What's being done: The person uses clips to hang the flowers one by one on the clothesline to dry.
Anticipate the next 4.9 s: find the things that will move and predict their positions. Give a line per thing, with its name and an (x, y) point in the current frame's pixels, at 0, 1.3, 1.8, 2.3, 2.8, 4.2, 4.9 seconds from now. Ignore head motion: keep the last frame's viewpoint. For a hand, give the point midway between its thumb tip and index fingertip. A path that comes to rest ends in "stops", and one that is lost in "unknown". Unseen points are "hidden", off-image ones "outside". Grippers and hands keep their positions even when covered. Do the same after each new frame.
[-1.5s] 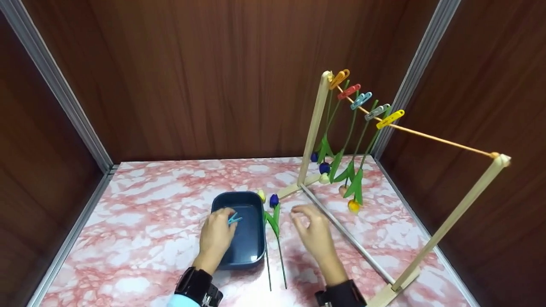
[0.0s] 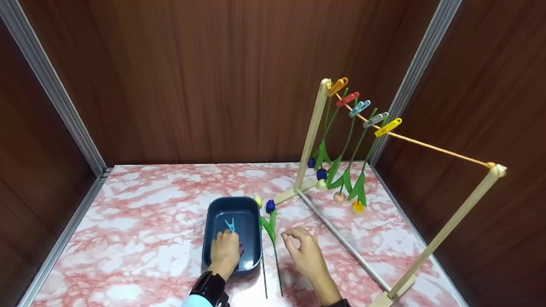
red clothespin: (241, 249) (274, 224) (280, 224) (286, 232) (290, 239) (309, 228) (336, 201)
dark blue artificial tulip: (274, 240) (274, 240) (274, 240) (274, 240) (275, 240) (279, 235) (295, 198)
left hand: (243, 243) (279, 223) (281, 226) (281, 252) (286, 248) (289, 239) (309, 187)
right hand: (287, 232) (274, 221) (280, 221) (288, 221) (292, 227) (312, 216) (347, 191)

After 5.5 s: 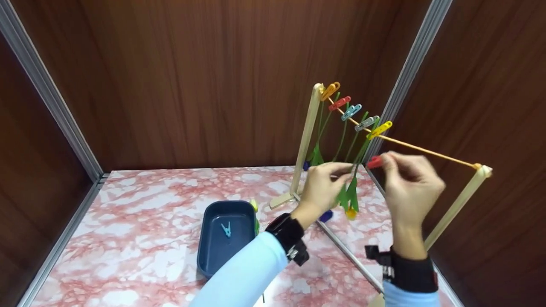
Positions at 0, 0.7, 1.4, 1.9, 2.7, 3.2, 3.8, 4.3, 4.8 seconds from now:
red clothespin: (375, 163) (409, 134) (398, 136) stops
dark blue artificial tulip: (346, 184) (367, 171) (373, 173) stops
left hand: (356, 168) (378, 163) (382, 163) (383, 163) (371, 174) (302, 206) (252, 215) (238, 232) (232, 225)
right hand: (389, 152) (425, 120) (411, 120) (402, 124) (404, 125) (403, 126) (342, 191) (290, 228) (279, 240)

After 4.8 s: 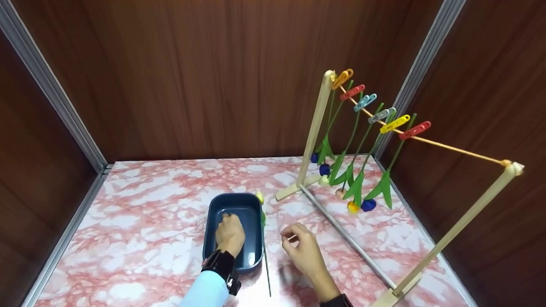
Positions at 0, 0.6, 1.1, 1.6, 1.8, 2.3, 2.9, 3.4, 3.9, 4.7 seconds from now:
light blue clothespin: (234, 221) (234, 221) (235, 212) (265, 209) (272, 210) (276, 215) (285, 220) (289, 225) (294, 225) (312, 217)
yellow artificial tulip: (264, 238) (264, 238) (264, 238) (264, 238) (264, 238) (264, 238) (264, 238) (265, 239) (272, 239) (286, 235)
left hand: (238, 218) (236, 219) (239, 210) (267, 207) (276, 211) (282, 216) (283, 231) (277, 243) (288, 246) (293, 235)
right hand: (287, 234) (287, 233) (276, 227) (274, 204) (277, 204) (278, 210) (289, 205) (293, 211) (297, 212) (321, 204)

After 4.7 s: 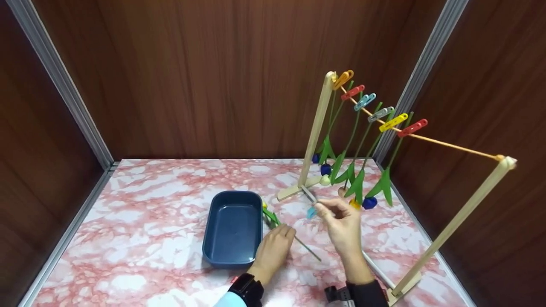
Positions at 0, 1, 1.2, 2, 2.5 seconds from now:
light blue clothespin: (311, 211) (420, 140) (442, 130) (434, 136) (432, 138)
yellow artificial tulip: (286, 230) (377, 176) (391, 170) (405, 175) (405, 175)
left hand: (293, 232) (385, 161) (400, 159) (416, 163) (411, 166)
right hand: (321, 200) (439, 128) (459, 112) (451, 119) (448, 120)

